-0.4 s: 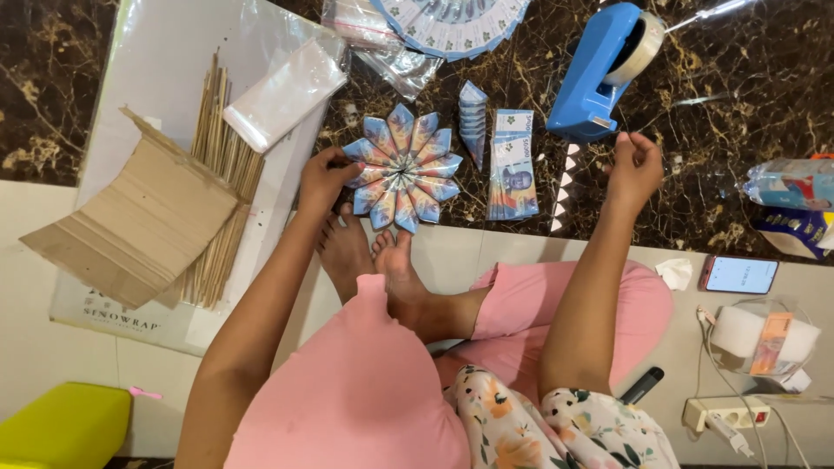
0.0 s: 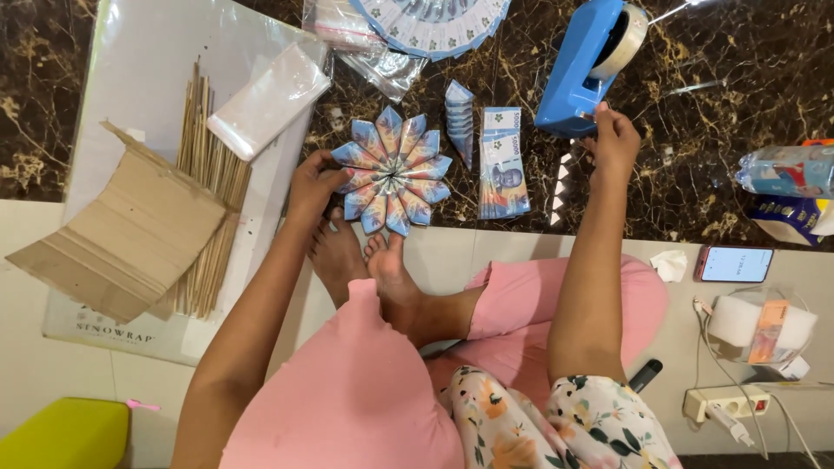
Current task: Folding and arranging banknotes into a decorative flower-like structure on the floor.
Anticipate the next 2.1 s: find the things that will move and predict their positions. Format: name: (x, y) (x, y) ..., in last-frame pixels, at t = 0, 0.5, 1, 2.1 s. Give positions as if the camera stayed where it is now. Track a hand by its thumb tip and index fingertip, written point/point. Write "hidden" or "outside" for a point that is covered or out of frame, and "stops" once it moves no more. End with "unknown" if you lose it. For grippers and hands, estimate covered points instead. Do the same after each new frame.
left hand: (352, 175)/(340, 161) (356, 182)/(349, 155) (361, 188)/(357, 166) (366, 193)/(359, 173)
right hand: (602, 103)/(596, 110) (603, 123)/(595, 129) (585, 127)/(585, 130) (387, 189)/(405, 174)

